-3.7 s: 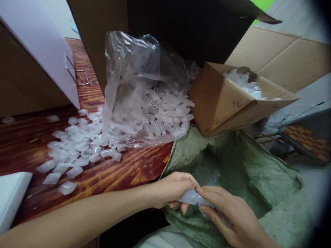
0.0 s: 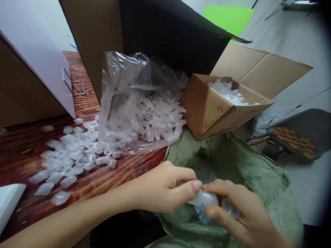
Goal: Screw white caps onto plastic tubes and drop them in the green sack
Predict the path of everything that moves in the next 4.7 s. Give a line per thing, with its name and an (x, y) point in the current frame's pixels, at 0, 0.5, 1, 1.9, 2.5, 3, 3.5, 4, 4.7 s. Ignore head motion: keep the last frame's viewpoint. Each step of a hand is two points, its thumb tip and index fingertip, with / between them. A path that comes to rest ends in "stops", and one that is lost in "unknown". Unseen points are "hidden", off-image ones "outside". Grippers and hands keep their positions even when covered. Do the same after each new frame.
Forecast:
translucent plastic tube: (195, 198) (188, 198) (186, 200) (184, 197) (223, 184) hidden hidden hidden hidden
translucent plastic tube: hidden hidden hidden hidden hidden hidden (174, 143) (195, 184) (197, 190)
white plastic cap: (210, 200) (208, 202) (203, 207) (207, 202) (231, 188) hidden hidden hidden hidden
white plastic cap: hidden hidden hidden hidden hidden (201, 211) (209, 190) (219, 195) (213, 197)
handful of white caps: (231, 209) (231, 218) hidden hidden (268, 224) (212, 234) (221, 219) (238, 210) hidden
left hand: (198, 186)/(187, 199) (199, 181)/(183, 199) (193, 183)/(175, 193) (193, 182)/(184, 195) (160, 137)/(157, 135) (153, 140)/(151, 129) (167, 140)/(171, 140) (187, 168)/(194, 187) (201, 170)/(187, 187)

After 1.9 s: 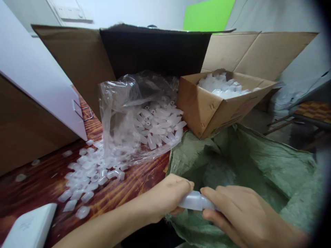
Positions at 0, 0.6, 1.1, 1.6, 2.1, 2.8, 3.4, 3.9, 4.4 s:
translucent plastic tube: (191, 200) (232, 182) hidden hidden hidden hidden hidden hidden hidden
translucent plastic tube: hidden hidden hidden (170, 148) (191, 187) (194, 192) (199, 211) (228, 238) hidden
white plastic cap: (208, 203) (242, 185) hidden hidden hidden hidden hidden hidden hidden
white plastic cap: hidden hidden (208, 213) (212, 190) (216, 194) (210, 197) (224, 226) hidden hidden
handful of white caps: hidden (290, 222) (222, 236) (228, 219) (236, 208) hidden hidden hidden hidden
left hand: (193, 184)/(185, 199) (160, 144)/(157, 142) (155, 148)/(152, 138) (162, 147)/(168, 146) (183, 171)/(192, 190) (196, 172)/(187, 190) (203, 185)/(190, 204) outside/(231, 239) (154, 142)/(162, 141)
right hand: (210, 211)/(202, 197) (252, 179)/(245, 178) (203, 194)/(197, 196) (203, 184)/(200, 184) (209, 205)/(213, 192) (224, 212)/(209, 197) (227, 233)/(216, 195) unknown

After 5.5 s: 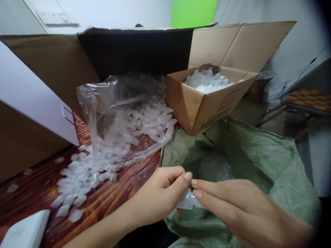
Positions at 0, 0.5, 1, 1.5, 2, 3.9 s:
translucent plastic tube: (185, 200) (188, 210) (203, 215) hidden hidden hidden
white plastic cap: (197, 200) (201, 211) (212, 218) hidden hidden hidden
white plastic cap: hidden hidden hidden (259, 221) hidden (195, 202)
left hand: (195, 174)/(183, 196) (191, 183)/(174, 204) (203, 195)/(192, 210) (151, 145)/(157, 139) (149, 145)/(149, 143) (194, 182)/(179, 202)
right hand: (211, 212)/(194, 199) (214, 224)/(200, 185) (214, 220)/(213, 218) (238, 190)/(227, 183) (221, 188)/(209, 191) (208, 213)/(190, 207)

